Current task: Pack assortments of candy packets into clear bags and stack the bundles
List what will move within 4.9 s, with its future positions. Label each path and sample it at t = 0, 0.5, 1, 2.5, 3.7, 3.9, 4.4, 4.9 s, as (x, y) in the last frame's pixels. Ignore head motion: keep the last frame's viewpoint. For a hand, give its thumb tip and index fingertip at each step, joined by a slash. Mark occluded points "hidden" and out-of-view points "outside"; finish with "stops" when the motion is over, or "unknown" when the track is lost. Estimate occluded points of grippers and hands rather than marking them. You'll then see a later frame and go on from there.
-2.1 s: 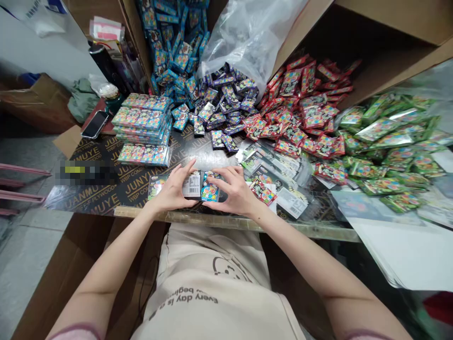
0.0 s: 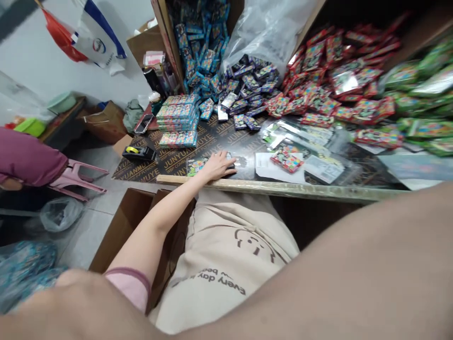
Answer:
clear bag with printed card: (209, 167) (209, 169) (195, 169) (194, 143) (204, 149) (204, 149) (207, 154) (218, 145)
red candy packet: hidden hidden hidden hidden (244, 143) (234, 145) (244, 142) (242, 137)
left hand: (238, 172)/(236, 162) (236, 173)/(236, 159) (238, 167)/(235, 164) (214, 156)/(209, 132) (247, 140)/(238, 138) (242, 135)/(237, 142) (222, 167)/(217, 143) (230, 159)/(221, 132)

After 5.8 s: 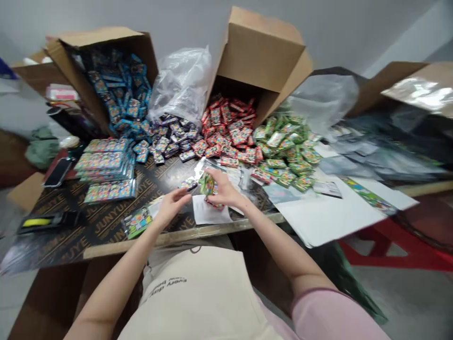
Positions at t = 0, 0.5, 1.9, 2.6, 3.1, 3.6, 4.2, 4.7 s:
clear bag with printed card: (145, 218) (147, 211) (163, 205) (163, 208) (168, 208) (169, 209) (166, 208) (164, 209)
green candy packet: (207, 184) (181, 193) hidden hidden hidden hidden hidden hidden
left hand: (188, 196)/(188, 191) (165, 218)/(159, 193) (154, 188)/(154, 184) (162, 187)/(159, 188) (163, 194)/(169, 194) (166, 193)/(173, 191) (167, 191)/(167, 192) (165, 194)/(165, 193)
right hand: (210, 192)/(206, 169) (179, 206)/(176, 181) (169, 180)/(171, 172) (165, 184)/(170, 185) (198, 182)/(195, 178) (217, 194)/(217, 197) (189, 176)/(192, 176) (164, 188)/(159, 178)

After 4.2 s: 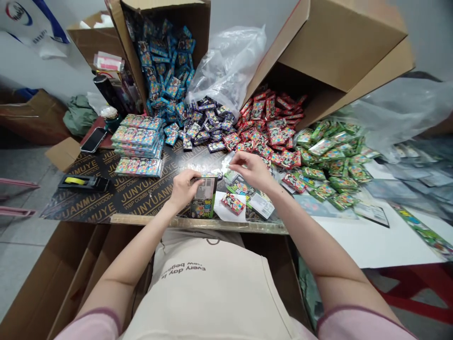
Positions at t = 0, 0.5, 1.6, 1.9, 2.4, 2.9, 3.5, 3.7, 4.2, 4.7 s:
clear bag with printed card: (204, 195) (203, 195) (167, 191) (189, 194) (192, 197) (193, 198) (193, 197) (193, 198) (193, 196) (138, 166)
left hand: (202, 179)/(202, 179) (200, 181)/(202, 180) (191, 200)/(195, 189) (185, 177)/(188, 171) (195, 182)/(196, 179) (196, 184)/(198, 184) (188, 185)/(191, 185) (193, 186)/(190, 186) (194, 190)/(189, 183) (146, 176)/(151, 167)
right hand: (229, 168)/(231, 169) (201, 175)/(198, 164) (236, 195)/(235, 200) (237, 194)/(235, 196) (205, 177)/(205, 167) (204, 183)/(200, 180) (187, 180)/(196, 181) (185, 180)/(195, 180) (198, 170)/(198, 164) (225, 199)/(226, 184)

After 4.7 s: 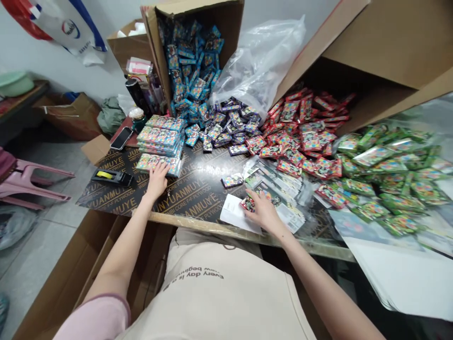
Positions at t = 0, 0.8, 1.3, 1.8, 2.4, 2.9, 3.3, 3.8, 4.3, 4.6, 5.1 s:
white paper sheet: (239, 214) (246, 214) (255, 217) (261, 221) (287, 245) (279, 251) (269, 252) (256, 259) (263, 260) (262, 260) (261, 249)
red candy packet: (248, 204) (268, 199) (268, 199) (275, 197) hidden hidden hidden (275, 203) stops
left hand: (166, 175)/(171, 167) (231, 189)/(230, 172) (232, 221)/(239, 201) (238, 216)/(240, 200) (252, 220)/(243, 220) (241, 219)/(232, 204) (239, 222)/(226, 209) (236, 223)/(234, 222) (236, 227)/(228, 225) (237, 225)/(231, 223) (237, 222)/(229, 220)
right hand: (246, 206)/(247, 189) (240, 204)/(238, 195) (288, 213)/(302, 199) (277, 205)/(281, 194) (288, 216)/(293, 204) (285, 229)/(297, 209) (269, 234)/(269, 226) (265, 233)/(265, 230) (267, 235)/(270, 236) (269, 231)/(268, 229) (270, 223)/(269, 221)

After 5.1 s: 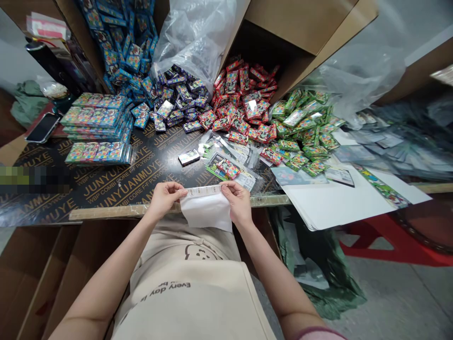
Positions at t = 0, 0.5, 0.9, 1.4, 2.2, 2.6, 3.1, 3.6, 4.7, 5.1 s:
white paper sheet: (207, 207) (206, 203) (202, 201) (199, 203) (223, 188) (229, 188) (231, 184) stops
red candy packet: (226, 168) (226, 168) (226, 168) (226, 168) (218, 177) (224, 179) stops
clear bag with printed card: (235, 173) (235, 173) (235, 173) (235, 173) (235, 173) (246, 171) (268, 120) (157, 198) (168, 211) (167, 168)
left hand: (190, 192)/(184, 193) (190, 191)/(185, 192) (186, 189)/(182, 192) (182, 184)/(179, 188) (204, 167)/(204, 172) (210, 189)/(212, 185) (203, 179)/(200, 164) (159, 193)/(180, 185) (168, 198)/(164, 212) (160, 179)/(161, 174)
right hand: (220, 185)/(221, 185) (220, 186)/(221, 184) (219, 181)/(217, 185) (225, 175)/(232, 161) (225, 181)/(224, 172) (242, 170)/(250, 169) (276, 142)/(272, 146) (179, 188)/(187, 178) (169, 193)/(172, 190) (172, 188)/(172, 181)

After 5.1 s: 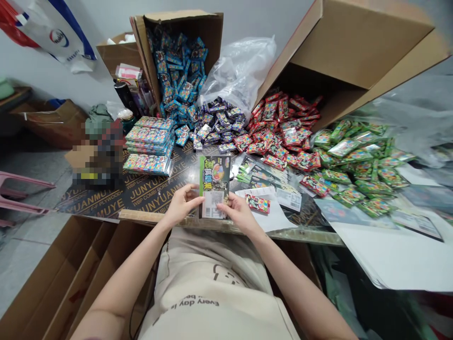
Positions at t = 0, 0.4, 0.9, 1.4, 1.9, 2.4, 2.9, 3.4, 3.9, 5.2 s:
clear bag with printed card: (214, 187) (218, 192) (218, 192) (217, 196) (217, 197) (186, 175) (182, 191) (181, 190) (176, 192) (186, 198)
blue candy packet: hidden hidden hidden hidden hidden hidden (183, 142) (193, 169) (207, 181) (217, 200)
blue candy packet: hidden hidden hidden hidden hidden hidden (181, 134) (189, 163) (198, 171) (198, 171)
left hand: (203, 195)/(201, 190) (205, 176)/(210, 178) (204, 167)/(212, 177) (213, 188)/(213, 187) (213, 189)/(213, 189) (166, 171)/(165, 172) (158, 196)/(158, 192) (183, 197)/(183, 189) (206, 184)/(206, 182) (203, 212)/(206, 178)
right hand: (214, 206)/(212, 199) (225, 167)/(224, 168) (233, 170)/(223, 176) (227, 188)/(225, 185) (228, 187)/(225, 187) (211, 154)/(211, 142) (179, 142)/(179, 128) (188, 168)/(185, 158) (208, 197)/(211, 165) (214, 214)/(208, 186)

